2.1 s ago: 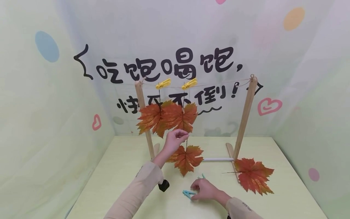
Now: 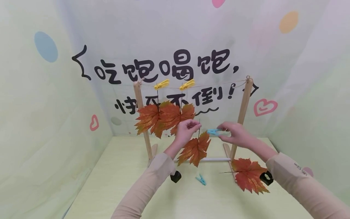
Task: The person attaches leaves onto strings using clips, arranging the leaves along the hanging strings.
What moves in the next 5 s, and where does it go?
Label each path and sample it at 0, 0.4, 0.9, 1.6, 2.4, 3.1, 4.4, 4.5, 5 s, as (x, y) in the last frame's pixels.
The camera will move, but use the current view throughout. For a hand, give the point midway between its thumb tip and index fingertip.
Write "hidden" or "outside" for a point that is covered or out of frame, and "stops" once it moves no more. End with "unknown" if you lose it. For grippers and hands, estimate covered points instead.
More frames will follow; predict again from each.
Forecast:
red-orange maple leaf: (196, 149) (200, 143) (205, 142) (210, 123) (209, 119) (207, 118) (203, 116) stops
light blue clothespin: (214, 132) (220, 116) (220, 106) (221, 96) (217, 87) (215, 82) (211, 83) stops
left hand: (194, 124) (197, 120) (202, 115) (201, 99) (200, 91) (200, 91) (198, 91) (197, 91) (199, 98)
right hand: (212, 134) (218, 116) (219, 107) (220, 96) (217, 87) (213, 81) (209, 80) (210, 81) (215, 94)

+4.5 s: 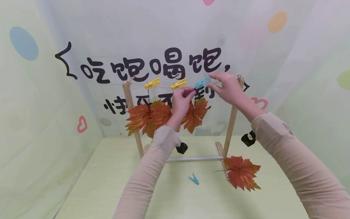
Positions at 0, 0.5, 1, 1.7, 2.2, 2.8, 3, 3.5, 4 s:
left hand: (189, 90) (191, 98) (200, 110) (206, 134) (206, 149) (207, 161) (206, 164) (208, 170) (209, 172)
right hand: (201, 81) (207, 94) (213, 114) (225, 134) (230, 144) (230, 153) (228, 155) (226, 158) (224, 159)

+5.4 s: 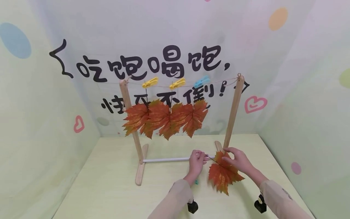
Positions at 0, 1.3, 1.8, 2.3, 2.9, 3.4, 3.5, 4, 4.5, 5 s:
red-orange maple leaf: (224, 172) (196, 164) (176, 162) (166, 164) (165, 163) (163, 166) (163, 166) (167, 166) (174, 161) (187, 158)
light blue clothespin: (196, 182) (196, 182) (196, 182) (196, 182) (192, 177) (191, 177) (191, 177) (196, 174) (209, 156) (224, 139)
left hand: (197, 152) (182, 143) (165, 140) (155, 141) (153, 143) (154, 144) (155, 144) (159, 143) (170, 140) (183, 137)
right hand: (216, 153) (208, 151) (198, 159) (189, 169) (185, 175) (185, 178) (185, 178) (188, 174) (199, 154) (213, 137)

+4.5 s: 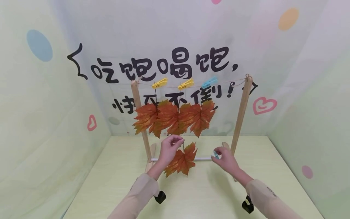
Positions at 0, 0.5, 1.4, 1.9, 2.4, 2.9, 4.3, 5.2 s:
red-orange maple leaf: (182, 159) (194, 156) (213, 145) (216, 140) (218, 129) (222, 122) (224, 119) (224, 118)
light blue clothespin: (216, 155) (230, 137) (242, 110) (243, 102) (244, 95) (243, 90) (236, 77) (231, 79)
left hand: (177, 139) (190, 136) (208, 118) (213, 112) (216, 103) (219, 94) (220, 88) (220, 88)
right hand: (206, 154) (221, 137) (232, 109) (234, 102) (235, 97) (234, 91) (234, 72) (228, 74)

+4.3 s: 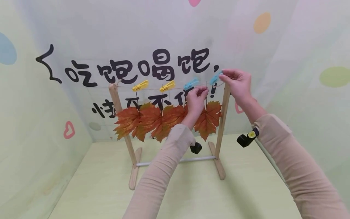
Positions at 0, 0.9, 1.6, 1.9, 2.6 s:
left hand: (202, 89) (202, 89) (201, 90) (199, 92) (182, 111)
right hand: (214, 73) (209, 75) (210, 75) (215, 75) (226, 101)

